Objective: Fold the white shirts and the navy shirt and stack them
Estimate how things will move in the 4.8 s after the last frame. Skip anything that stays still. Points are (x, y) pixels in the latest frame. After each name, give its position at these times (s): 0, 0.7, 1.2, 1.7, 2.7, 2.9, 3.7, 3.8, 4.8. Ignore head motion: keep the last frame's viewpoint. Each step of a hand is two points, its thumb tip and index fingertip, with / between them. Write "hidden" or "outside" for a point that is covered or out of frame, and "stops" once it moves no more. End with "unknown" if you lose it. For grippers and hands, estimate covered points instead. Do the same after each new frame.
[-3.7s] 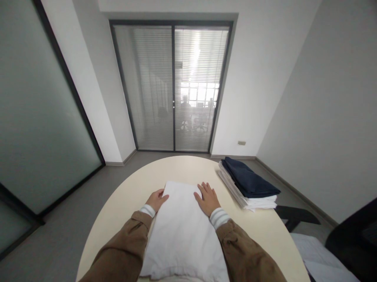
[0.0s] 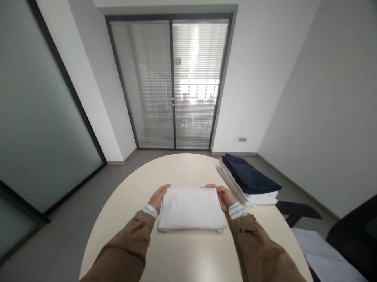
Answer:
white shirt: (191, 209) (195, 206) (189, 210) (187, 206) (185, 208) (184, 207) (187, 201) (189, 201) (190, 199)
left hand: (168, 188)/(170, 186) (183, 200)/(182, 185) (187, 206)/(184, 192) (185, 204)/(179, 191) (176, 197)/(167, 188) (171, 193)/(167, 184) (168, 183)/(165, 178) (171, 187)/(168, 181) (173, 190)/(169, 186)
right hand: (213, 188)/(207, 188) (208, 188)/(204, 186) (185, 201)/(184, 190) (187, 203)/(191, 189) (191, 197)/(197, 188) (194, 196)/(198, 188) (204, 197)/(201, 190) stops

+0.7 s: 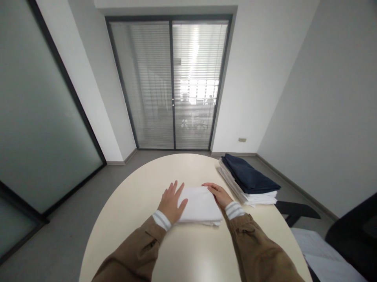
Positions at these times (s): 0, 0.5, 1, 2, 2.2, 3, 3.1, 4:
white shirt: (194, 205) (189, 209) (187, 205) (185, 207) (184, 206) (187, 200) (188, 200) (190, 198)
left hand: (183, 199)/(181, 185) (186, 205)/(184, 191) (185, 203)/(179, 190) (176, 196)/(167, 187) (171, 192)/(167, 184) (168, 183)/(165, 177) (171, 186)/(168, 180) (173, 189)/(169, 186)
right hand: (208, 187)/(204, 186) (185, 200)/(184, 190) (187, 202)/(191, 189) (191, 196)/(197, 188) (194, 195)/(198, 188) (204, 196)/(201, 189) stops

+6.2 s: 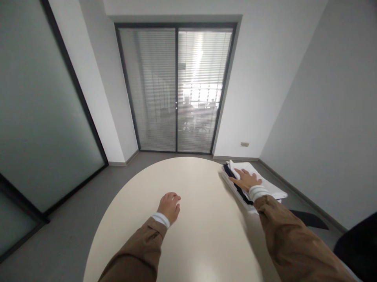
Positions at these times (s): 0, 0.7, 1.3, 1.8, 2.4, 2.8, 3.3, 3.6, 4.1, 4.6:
white shirt: (259, 182) (262, 182) (262, 182) (262, 182) (262, 182) (266, 179) (215, 235) (198, 244) (218, 244) (228, 259)
left hand: (177, 205)/(181, 200) (183, 210)/(183, 197) (183, 211)/(183, 197) unknown
right hand: (229, 177)/(236, 169) (203, 207)/(204, 193) unknown

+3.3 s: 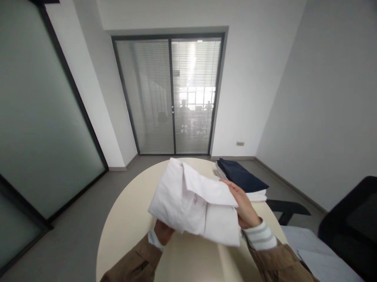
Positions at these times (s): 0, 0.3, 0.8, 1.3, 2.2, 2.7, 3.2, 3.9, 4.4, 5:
white shirt: (196, 204) (189, 219) (200, 214) (198, 209) (185, 195) (115, 137) (154, 185) (174, 210) (172, 191) (149, 210)
navy shirt: (243, 175) (243, 175) (243, 175) (243, 175) (243, 175) (243, 175) (243, 175) (242, 170) (228, 161) (206, 219)
right hand: (224, 184)/(218, 181) (203, 204)/(201, 204) (228, 171)/(223, 171) (228, 162)/(217, 163) (185, 144)/(190, 122) (225, 144)/(224, 140) (161, 247)/(176, 180) (229, 182)/(231, 175) (245, 154)/(241, 155) (206, 216)/(208, 212)

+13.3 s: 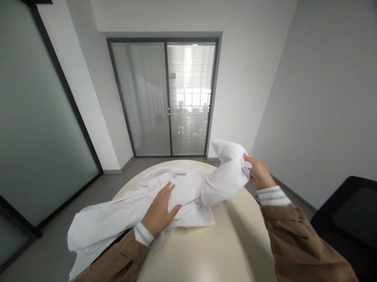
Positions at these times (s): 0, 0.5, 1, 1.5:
white shirt: (156, 202) (140, 206) stops
white shirt: (227, 174) (206, 234) (183, 228) (184, 223)
left hand: (180, 204)/(176, 186) (190, 204)/(193, 203) (154, 201)/(150, 191) (122, 196)/(119, 202)
right hand: (241, 155)/(235, 154) (201, 228)/(193, 201) (219, 204)/(224, 190) (229, 174)/(228, 178)

